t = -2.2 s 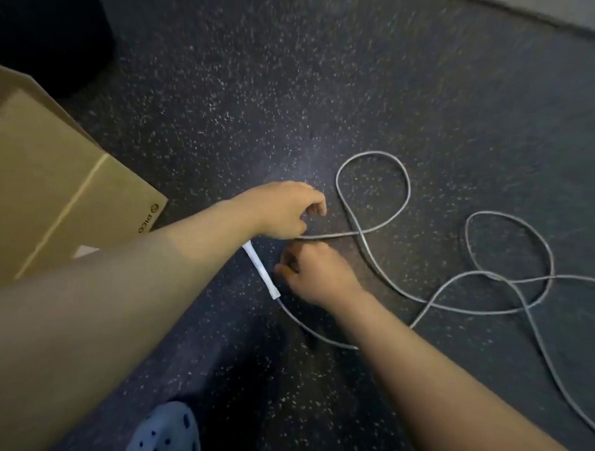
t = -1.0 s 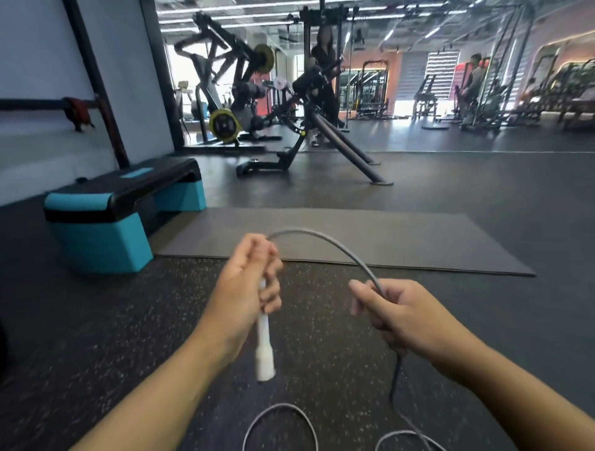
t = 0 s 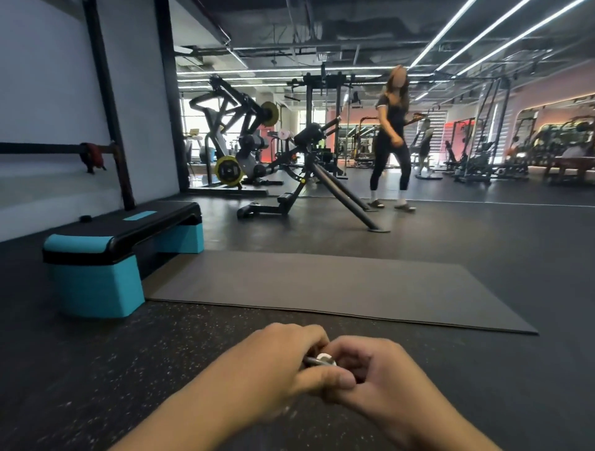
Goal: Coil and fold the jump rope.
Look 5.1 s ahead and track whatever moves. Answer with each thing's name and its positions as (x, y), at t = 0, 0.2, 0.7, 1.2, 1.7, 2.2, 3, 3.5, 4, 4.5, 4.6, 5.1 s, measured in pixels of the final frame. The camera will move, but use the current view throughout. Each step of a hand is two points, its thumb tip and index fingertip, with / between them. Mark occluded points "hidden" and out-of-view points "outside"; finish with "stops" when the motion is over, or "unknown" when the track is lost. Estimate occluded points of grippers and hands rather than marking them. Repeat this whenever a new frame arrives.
gray jump rope with white handles: (321, 361) (316, 379) (290, 305) (309, 272) (323, 283) (350, 295) (305, 239) (325, 270) (362, 358) (362, 377) (363, 374) (279, 360)
left hand: (354, 374)/(321, 356) (341, 363)/(333, 359) (234, 245)/(262, 248) (245, 290)/(261, 287) (295, 280)/(290, 277) (317, 247)/(317, 271) (258, 242)/(290, 242) (315, 293)/(302, 296) (341, 275)/(361, 255) (359, 328)/(344, 320) (374, 317)/(351, 327) (299, 339)/(274, 341)
right hand: (318, 391)/(321, 370) (302, 398)/(315, 367) (385, 336)/(404, 369) (362, 278)/(349, 301) (368, 260)/(375, 293) (376, 259)/(389, 289) (319, 321)/(321, 306) (342, 259)/(342, 296) (347, 293)/(359, 307) (357, 318)/(364, 324) (358, 322)/(364, 323) (415, 314)/(461, 320)

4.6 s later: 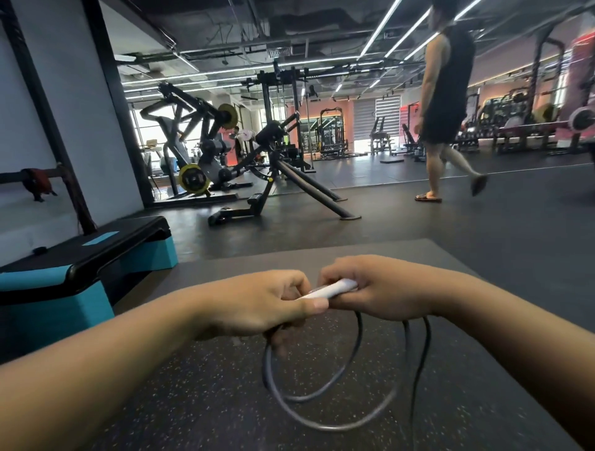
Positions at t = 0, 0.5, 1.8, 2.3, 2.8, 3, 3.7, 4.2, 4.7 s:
gray jump rope with white handles: (330, 353) (250, 356) (290, 225) (327, 290) (331, 299) (333, 321) (237, 310) (281, 272) (278, 209)
left hand: (332, 298)/(315, 312) (266, 332)/(243, 339) (312, 246)/(330, 247) (302, 242)/(342, 183) (282, 246)/(287, 232) (306, 265)/(329, 242) (249, 285)/(227, 290) (254, 253)/(255, 272) (262, 201)/(278, 208)
right hand: (320, 306)/(327, 306) (371, 289)/(413, 288) (323, 231)/(315, 251) (309, 250)/(317, 261) (310, 263)/(327, 275) (311, 275)/(330, 283) (364, 262)/(406, 267) (356, 232)/(345, 243) (335, 267)/(303, 302)

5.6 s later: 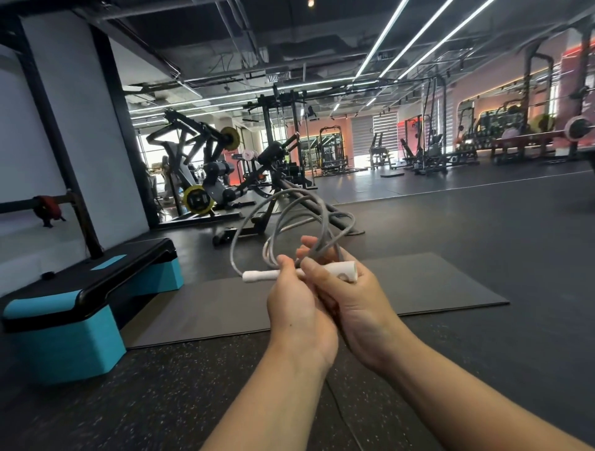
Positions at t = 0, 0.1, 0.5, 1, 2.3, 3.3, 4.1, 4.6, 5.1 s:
gray jump rope with white handles: (297, 237) (303, 237) (336, 280) (347, 306) (314, 359) (298, 227) (296, 217) (306, 225) (335, 299)
left hand: (285, 251)/(317, 240) (300, 256)/(333, 248) (307, 282)/(293, 213) (300, 278)/(297, 264) (363, 321)/(311, 335) (278, 200)/(283, 221) (276, 209)/(302, 221) (311, 231)/(333, 242) (291, 263)/(347, 191)
right hand: (304, 268)/(302, 251) (311, 257)/(308, 259) (324, 254)/(349, 287) (323, 299)/(341, 301) (370, 321)/(394, 326) (340, 254)/(326, 261) (311, 253)/(305, 235) (322, 230)/(312, 250) (307, 262)/(315, 274)

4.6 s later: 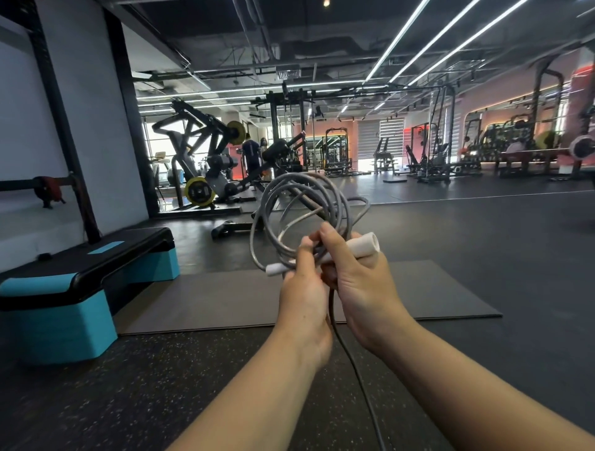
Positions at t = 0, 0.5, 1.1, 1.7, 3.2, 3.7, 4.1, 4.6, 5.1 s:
gray jump rope with white handles: (307, 223) (331, 298) (312, 294) (274, 328) (277, 222) (291, 250) (319, 292) (306, 326) (311, 344)
left hand: (311, 229)/(332, 242) (289, 259)/(350, 192) (290, 247)/(293, 251) (273, 299)/(267, 296) (262, 227)/(291, 240) (291, 258)/(323, 266) (301, 282)/(298, 193) (284, 272)/(295, 275) (323, 297)/(332, 228)
right hand: (322, 229)/(311, 248) (306, 259)/(312, 272) (307, 276)/(314, 282) (332, 264)/(362, 284) (284, 261)/(294, 243) (300, 254)/(293, 280) (302, 255)/(318, 274) (283, 281)/(297, 296) (303, 261)/(315, 299)

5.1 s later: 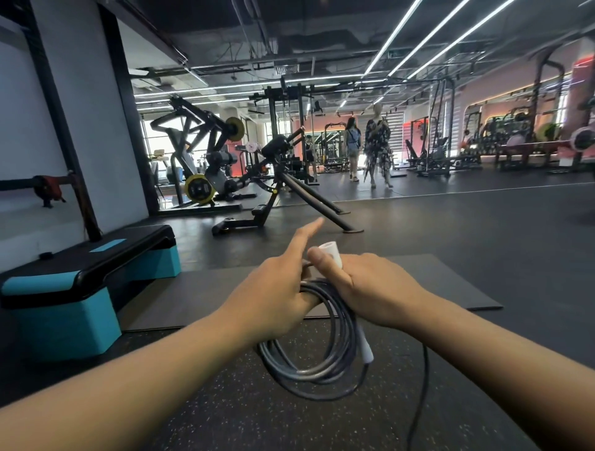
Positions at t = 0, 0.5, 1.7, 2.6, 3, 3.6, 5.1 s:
gray jump rope with white handles: (316, 335) (301, 333) (310, 346) (286, 346) (227, 316) (267, 213) (327, 341)
left hand: (327, 289)/(335, 220) (300, 284)/(316, 259) (285, 295)/(292, 283) (291, 304)/(289, 300) (239, 285)/(223, 294) (259, 212)/(286, 221) (295, 292)/(322, 249)
right hand: (307, 253)/(319, 291) (311, 272)/(316, 295) (309, 322)/(320, 322) (327, 275)/(364, 302) (359, 249)/(373, 270) (322, 225)/(293, 236) (310, 306)/(316, 299)

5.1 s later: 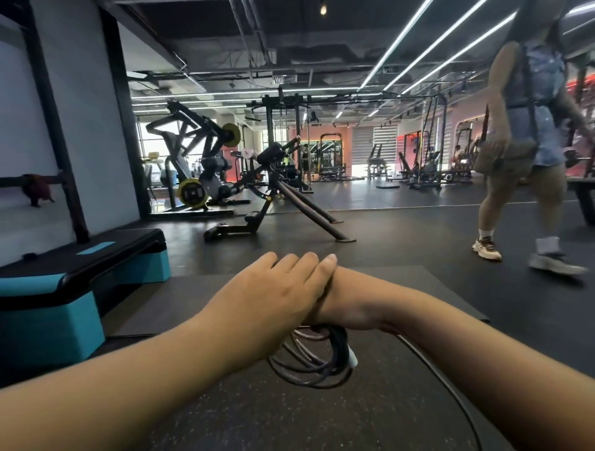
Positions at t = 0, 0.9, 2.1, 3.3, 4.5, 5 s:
gray jump rope with white handles: (314, 352) (323, 352) (284, 212) (293, 252) (319, 348) (314, 345)
left hand: (284, 302)/(313, 259) (297, 308)/(302, 295) (281, 228)/(296, 242) (287, 262)/(263, 186) (331, 295)/(326, 263) (317, 299)/(311, 277)
right hand: (299, 316)/(304, 309) (299, 320)/(323, 324) (343, 227)/(278, 240) (309, 260)/(311, 274) (298, 246)/(326, 261) (309, 311)/(305, 296)

